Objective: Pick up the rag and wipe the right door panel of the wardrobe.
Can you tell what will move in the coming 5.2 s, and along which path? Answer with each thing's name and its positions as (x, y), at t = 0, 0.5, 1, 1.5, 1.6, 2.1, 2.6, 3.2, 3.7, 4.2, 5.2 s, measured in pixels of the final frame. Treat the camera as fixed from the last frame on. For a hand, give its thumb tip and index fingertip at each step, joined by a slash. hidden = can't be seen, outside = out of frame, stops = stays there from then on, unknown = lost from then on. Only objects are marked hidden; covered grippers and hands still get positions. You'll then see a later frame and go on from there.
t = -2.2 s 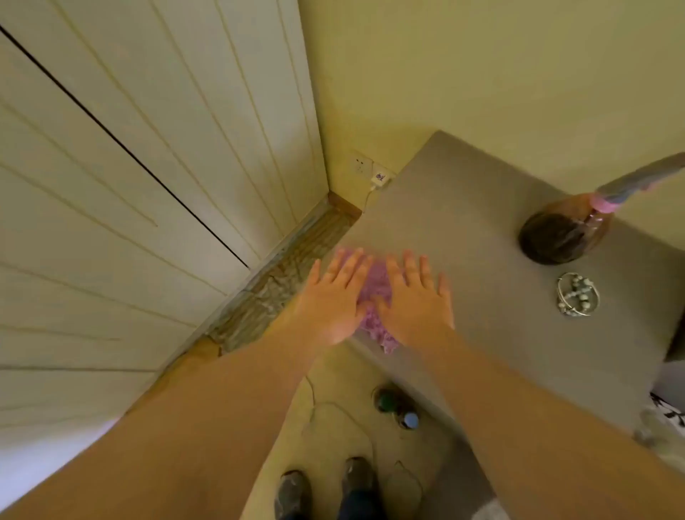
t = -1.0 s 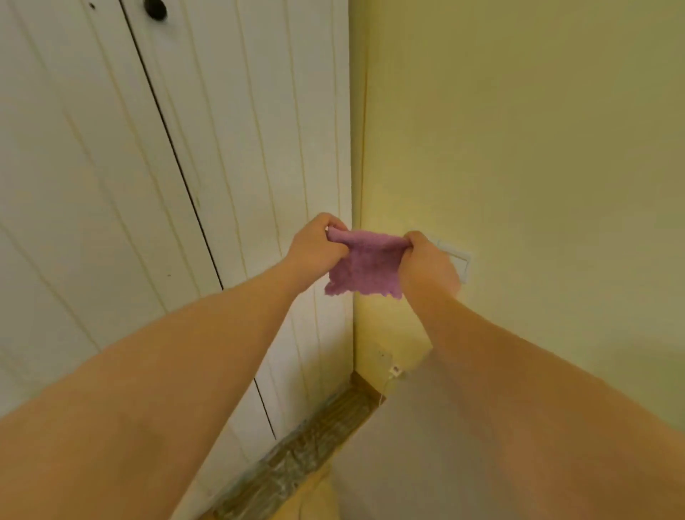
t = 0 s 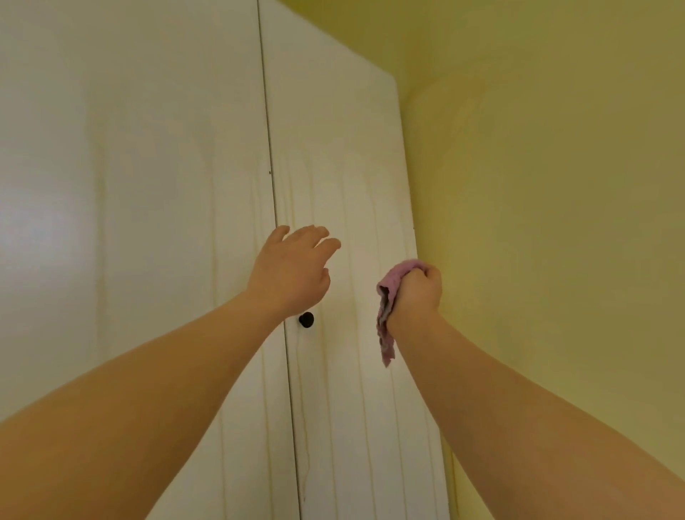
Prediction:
purple and gray rag: (393, 295) (387, 227) (407, 190) (389, 179) (399, 179) (395, 179) (412, 193) (410, 201) (395, 164) (399, 161) (318, 107)
left hand: (327, 257)/(339, 228) (334, 201)/(341, 173) (356, 176)/(357, 154) (350, 158)/(346, 148) (351, 160)/(342, 160) (335, 150)/(334, 154) (351, 153)/(351, 140) (352, 153)/(350, 132) (336, 146)/(333, 118) (314, 135)/(310, 106) (279, 102)/(281, 73)
right hand: (416, 278)/(405, 274) (407, 219)/(393, 213) (425, 173)/(411, 167) (369, 171)/(377, 151) (380, 171)/(387, 154) (374, 169)/(390, 154) (399, 185)/(406, 178) (400, 197)/(403, 185) (377, 151)/(378, 146) (386, 150)/(391, 143) (295, 99)/(289, 81)

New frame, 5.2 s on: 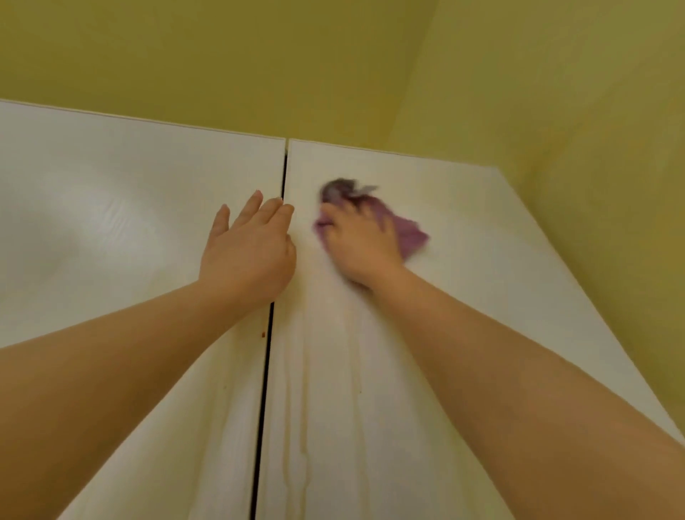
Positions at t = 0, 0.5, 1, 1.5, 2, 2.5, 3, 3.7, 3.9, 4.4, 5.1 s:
purple and gray rag: (366, 223) (319, 249) (328, 258) (321, 332) (377, 303) (336, 333) (410, 331) (378, 336) (362, 343) (336, 381) (388, 402)
left hand: (280, 225)/(288, 192) (235, 235)/(252, 193) (203, 255)/(236, 210) (162, 294)/(199, 242) (275, 303)/(296, 247) (255, 336)/(282, 287) (251, 349)/(279, 289) (256, 349)/(289, 313) (261, 357)/(288, 315) (268, 365)/(286, 316) (317, 371)/(335, 310)
right hand: (325, 222)/(320, 205) (298, 257)/(276, 237) (286, 259)/(278, 237) (288, 325)/(272, 292) (344, 297)/(334, 260) (281, 349)/(278, 303) (358, 321)/(362, 285) (322, 335)/(327, 293) (324, 345)/(323, 299) (273, 408)/(283, 343) (318, 434)/(318, 361)

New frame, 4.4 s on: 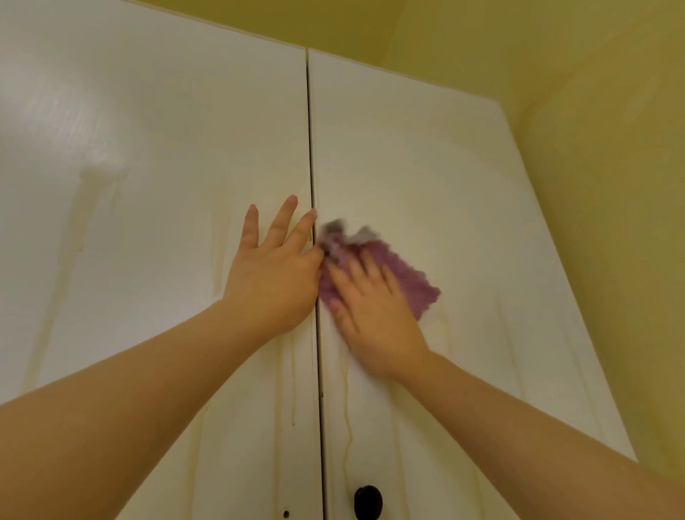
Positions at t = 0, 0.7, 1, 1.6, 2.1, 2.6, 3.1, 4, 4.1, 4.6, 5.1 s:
purple and gray rag: (371, 270) (407, 285) (431, 289) (470, 288) (494, 279) (529, 308) (548, 308) (429, 266) (413, 268) (371, 267) (372, 344)
left hand: (323, 257)/(329, 223) (361, 262)/(371, 220) (385, 271)/(393, 230) (418, 278)/(427, 241) (415, 278)/(427, 243) (454, 285)/(455, 252) (459, 287)/(459, 251) (347, 275)/(348, 243) (349, 279)/(354, 232) (304, 302)/(315, 266) (273, 333)/(274, 293)
right hand: (329, 285)/(327, 244) (362, 302)/(353, 258) (387, 303)/(382, 260) (429, 294)/(428, 257) (460, 265)/(464, 237) (486, 295)/(498, 266) (512, 299)/(519, 271) (387, 272)/(390, 235) (378, 281)/(370, 240) (329, 289)/(322, 252) (347, 376)/(329, 338)

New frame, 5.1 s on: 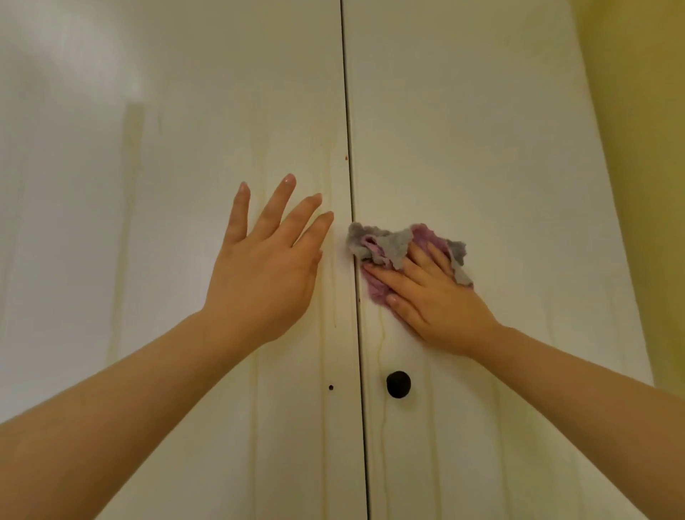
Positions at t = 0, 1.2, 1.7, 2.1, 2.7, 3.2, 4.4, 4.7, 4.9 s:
purple and gray rag: (405, 261) (396, 259) (407, 305) (407, 299) (400, 344) (452, 285) (479, 324) (496, 331) (552, 310)
left hand: (316, 244)/(314, 211) (334, 232)/(338, 202) (334, 239)/(343, 211) (341, 292)/(353, 263) (345, 299)/(361, 268) (355, 299)/(374, 265) (426, 299)/(420, 267) (448, 300)/(444, 267) (476, 297)/(470, 266)
right hand: (382, 287)/(364, 256) (379, 287)/(360, 284) (414, 336)/(379, 328) (413, 310)/(379, 272) (410, 374)/(373, 358) (444, 286)/(420, 248) (459, 338)/(458, 291) (459, 346)/(466, 294) (522, 309)/(523, 286)

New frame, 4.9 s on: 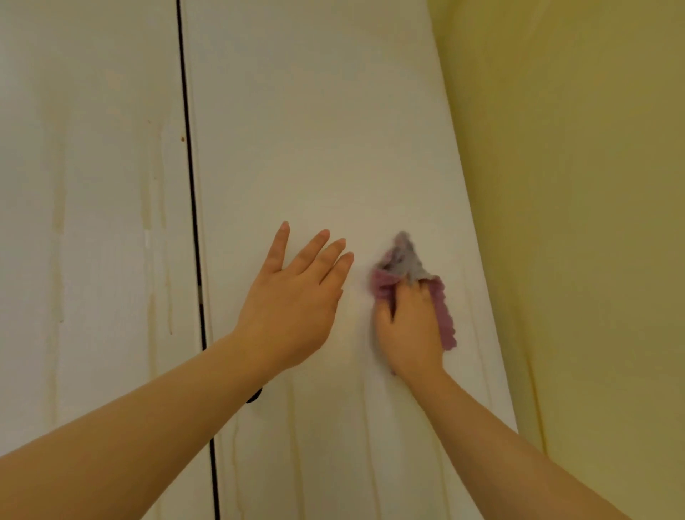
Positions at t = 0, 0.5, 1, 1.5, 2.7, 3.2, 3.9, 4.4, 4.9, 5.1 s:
purple and gray rag: (411, 289) (451, 269) (468, 282) (468, 299) (414, 316) (345, 291) (300, 348) (292, 416) (269, 456) (277, 439)
left hand: (331, 283)/(332, 252) (335, 291)/(338, 261) (327, 289)/(324, 254) (323, 289)/(318, 259) (294, 295)/(300, 261) (226, 307)/(233, 268) (172, 356)/(197, 305) (168, 369)/(194, 318) (172, 371)/(192, 321) (176, 373)/(193, 323)
right hand: (384, 291)/(389, 268) (432, 270)/(436, 242) (453, 284)/(448, 272) (454, 296)/(448, 280) (398, 315)/(388, 277) (334, 296)/(314, 262) (296, 366)/(264, 346) (267, 424)/(249, 389) (251, 456)/(234, 412) (260, 429)/(237, 398)

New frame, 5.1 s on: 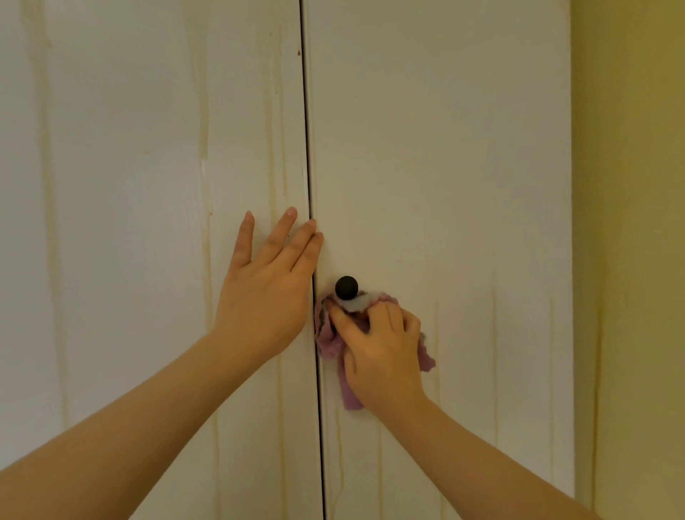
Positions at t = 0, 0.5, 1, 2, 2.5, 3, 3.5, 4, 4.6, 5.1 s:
purple and gray rag: (366, 335) (408, 359) (434, 303) (482, 301) (513, 292) (546, 333) (558, 316) (559, 321) (547, 388) (559, 371)
left hand: (296, 268)/(302, 232) (359, 275)/(356, 239) (374, 279)/(390, 242) (450, 261)/(461, 215) (460, 279)/(459, 243) (479, 281)/(476, 255) (490, 282)/(479, 257) (492, 299)/(486, 263) (453, 336)/(459, 300) (448, 353)/(455, 316)
right hand: (353, 325)/(334, 299) (398, 357)/(377, 336) (431, 304)/(416, 276) (447, 299)/(456, 265) (475, 292)/(493, 260) (513, 337)/(537, 303) (536, 323)/(541, 291) (548, 339)/(536, 306) (540, 403)/(530, 367) (548, 377)/(542, 343)

